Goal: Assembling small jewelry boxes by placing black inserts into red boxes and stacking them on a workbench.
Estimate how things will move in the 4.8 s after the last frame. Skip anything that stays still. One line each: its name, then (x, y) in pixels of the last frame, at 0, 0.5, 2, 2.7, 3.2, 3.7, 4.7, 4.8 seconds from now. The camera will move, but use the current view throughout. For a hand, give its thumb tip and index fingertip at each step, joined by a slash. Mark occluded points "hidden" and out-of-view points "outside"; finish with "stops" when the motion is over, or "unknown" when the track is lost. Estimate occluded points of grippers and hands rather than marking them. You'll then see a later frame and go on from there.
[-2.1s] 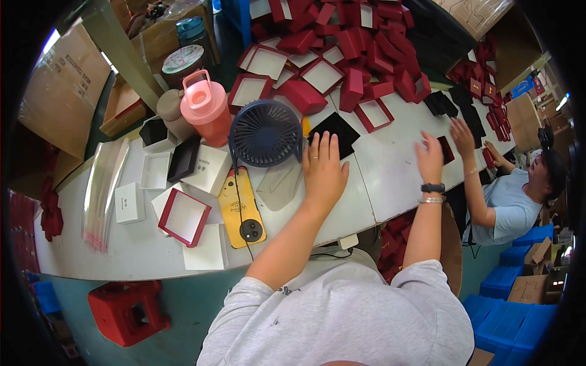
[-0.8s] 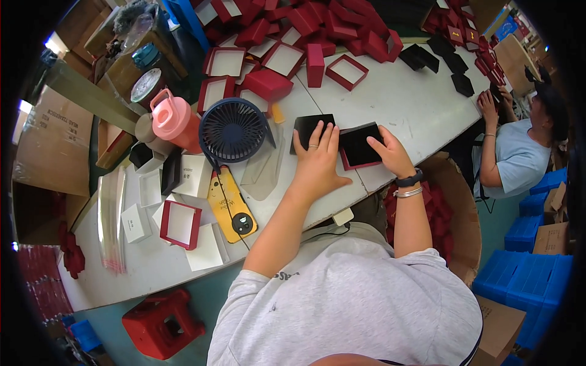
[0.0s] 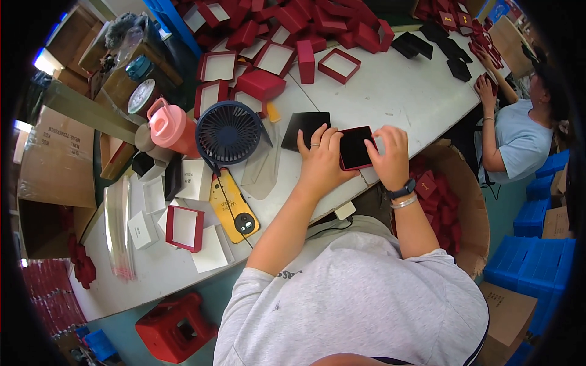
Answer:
red box tray: (356, 148) (360, 146) (414, 74) stops
red box tray: (339, 65) (339, 65) (374, 147) (362, 145) (363, 145) (360, 144) (405, 104) (405, 104)
red box tray: (306, 61) (306, 61) (306, 61) (306, 61) (306, 61) (306, 61) (308, 59) (318, 66)
black foam insert: (355, 147) (360, 146) (415, 72) stops
black foam insert: (305, 129) (305, 129) (370, 149) (363, 140) (364, 146) (360, 144) (406, 102) (406, 102)
black foam insert: hidden hidden (299, 138) (299, 138) (299, 138) (299, 138) (317, 136) (316, 130)
left hand: (354, 172)/(341, 134) (357, 173)/(344, 135) (366, 177)/(372, 135) (362, 167)/(347, 125) (360, 169)/(348, 137) (356, 167)/(353, 148) (328, 151)/(315, 127) (331, 144)/(312, 120)
right hand: (368, 143)/(376, 134) (374, 147)/(370, 126) (380, 150)/(384, 125) (368, 148)/(379, 125) (378, 153)/(382, 143) (373, 159)/(377, 149) (307, 65)/(309, 61) (311, 63)/(318, 63)

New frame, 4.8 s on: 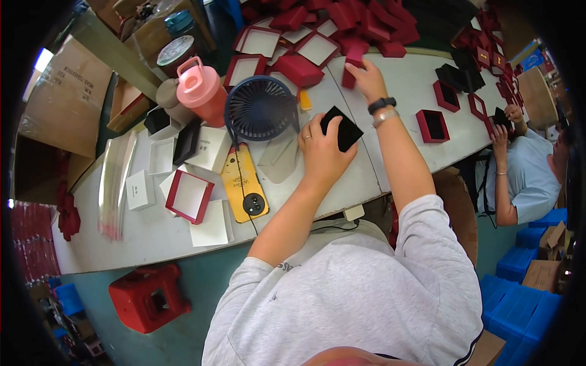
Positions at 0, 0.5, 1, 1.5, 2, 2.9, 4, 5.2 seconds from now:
red box tray: (353, 68) (370, 143) (364, 146) (362, 147) (370, 144) (411, 111) stops
red box tray: (316, 48) (316, 48) (316, 48) (316, 48) (316, 48) (319, 53) (348, 114) (341, 142)
black foam insert: (342, 128) (367, 141) (363, 143) (362, 148) (370, 144) (413, 112) stops
left hand: (350, 145)/(338, 118) (371, 166)/(374, 134) (360, 167)/(353, 119) (363, 171)/(355, 136) (368, 166)/(354, 136) (370, 156)/(364, 128) (357, 157)/(347, 129) (347, 174)/(340, 152)
right hand: (346, 63)/(351, 65) (383, 143)/(382, 123) (364, 141)/(384, 124) (371, 155)/(373, 144) (374, 165)/(376, 137) (337, 65)/(332, 61) outside (410, 5)/outside

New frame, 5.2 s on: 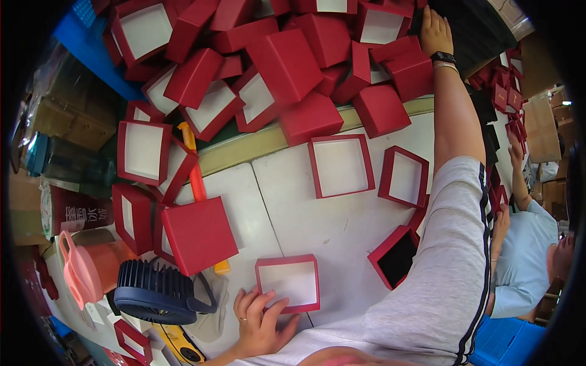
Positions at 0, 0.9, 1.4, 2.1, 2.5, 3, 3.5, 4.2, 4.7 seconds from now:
red box tray: (287, 284) (283, 287) (284, 288) (288, 284) (297, 279) (307, 324) (308, 329) (314, 333) (317, 335)
stack of black foam inserts: hidden hidden hidden (425, 31) (467, 55) (328, 238) (330, 264) stops
black foam insert: hidden hidden hidden hidden hidden hidden (396, 318) (315, 324) (317, 329)
left hand: (294, 318)/(284, 303) (283, 313)/(279, 302) (284, 315)/(279, 303) (287, 316)/(282, 303) (299, 311)/(293, 295) (311, 313)/(294, 311) (310, 322)/(316, 287) (311, 319)/(306, 289) (302, 311)/(308, 289)
right hand: (427, 23)/(425, 6) (418, 26)/(419, 21) (414, 31)/(420, 27) (416, 37)/(427, 36) (470, 75)/(483, 66) (341, 259)/(361, 242) (379, 324)/(392, 329) (310, 324)/(319, 309) (308, 328)/(326, 312)

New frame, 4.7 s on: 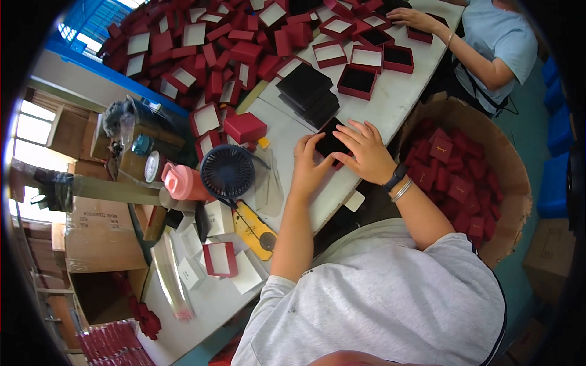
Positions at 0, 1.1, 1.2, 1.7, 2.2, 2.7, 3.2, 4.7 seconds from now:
red box tray: (334, 144) (386, 93) stops
red box tray: (244, 127) (244, 127) (244, 127) (237, 116) (335, 133) (335, 143) (331, 147) (335, 158)
black foam insert: (331, 140) (387, 92) stops
black foam insert: hidden hidden hidden hidden hidden (298, 82) (342, 129) (331, 157)
left hand: (335, 158)/(323, 135) (306, 141)/(295, 132) (302, 141)/(292, 132) (318, 142)/(309, 136) (356, 154)/(298, 122) (346, 164)/(317, 127) (343, 169)/(306, 121) (343, 172)/(330, 137)
right hand: (337, 156)/(338, 135) (290, 133)/(276, 117) (273, 136)/(257, 119) (258, 130)/(243, 103) (352, 144)/(358, 125) (297, 97)/(304, 65) (362, 145)/(350, 119) (344, 154)/(343, 127)

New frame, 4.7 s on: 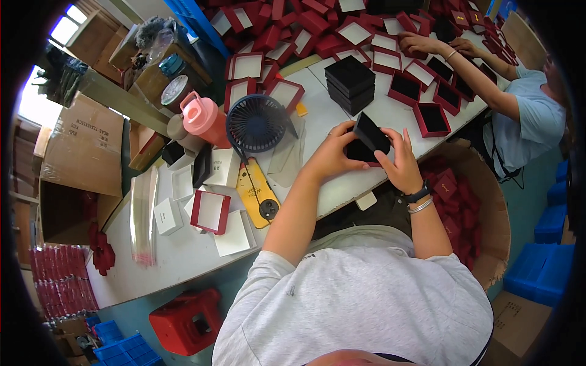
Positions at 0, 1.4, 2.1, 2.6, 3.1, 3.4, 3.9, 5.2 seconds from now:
red box tray: (364, 154) (381, 137) hidden hidden hidden hidden hidden hidden
stack of black foam inserts: (350, 85) (350, 85) (350, 85) (355, 88) (366, 94) (362, 88) (301, 67) (351, 91)
black foam insert: (360, 152) (382, 137) hidden hidden hidden hidden hidden hidden
black foam insert: (372, 133) (376, 111) stops
left hand: (364, 171)/(364, 133) (378, 166)/(369, 116) (366, 146)/(362, 131) (336, 131)/(315, 105) (345, 134)/(322, 110) (347, 132)/(328, 111) (348, 131)/(338, 118) (374, 146)/(325, 92)
right hand: (375, 154)/(383, 130) (397, 137)/(398, 128) (356, 87)/(370, 50) (355, 93)/(355, 66) (369, 92)/(368, 65) (368, 82)/(368, 60) (300, 76)/(293, 52) (395, 125)/(383, 111)

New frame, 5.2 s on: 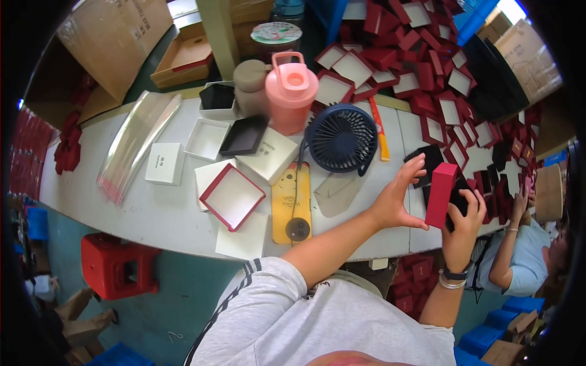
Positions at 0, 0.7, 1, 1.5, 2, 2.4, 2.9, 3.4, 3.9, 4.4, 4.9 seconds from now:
red box tray: (440, 195) (430, 193) (428, 187) (426, 203) (433, 195) (435, 192) (439, 193) (436, 205) (420, 220) (417, 224) (409, 212)
black foam insert: (456, 203) (437, 227) (434, 205) (436, 210) (452, 200) (441, 193) (445, 195) (439, 210) (420, 223) (415, 227) (409, 212)
black foam insert: hidden hidden hidden hidden (465, 196) (490, 221) (444, 246) (426, 261) (417, 265) (410, 257) (402, 260)
left hand: (425, 230)/(419, 158) (423, 214)/(427, 170) (417, 195)/(437, 188) (426, 198)/(434, 179) (435, 215)/(433, 183) (427, 202)/(420, 170) (436, 217)/(425, 167) (424, 211)/(429, 183) (427, 214)/(422, 194) (423, 214)/(424, 200) (407, 195)/(410, 186)
right hand: (445, 220)/(448, 206) (435, 243)/(440, 225) (428, 218)/(441, 199) (438, 221)/(443, 203) (454, 215)/(458, 204) (493, 229)/(495, 218) (460, 223)/(440, 221) (435, 229)/(430, 222) (422, 232)/(422, 224) (432, 223)/(426, 219) (413, 229)/(409, 225)

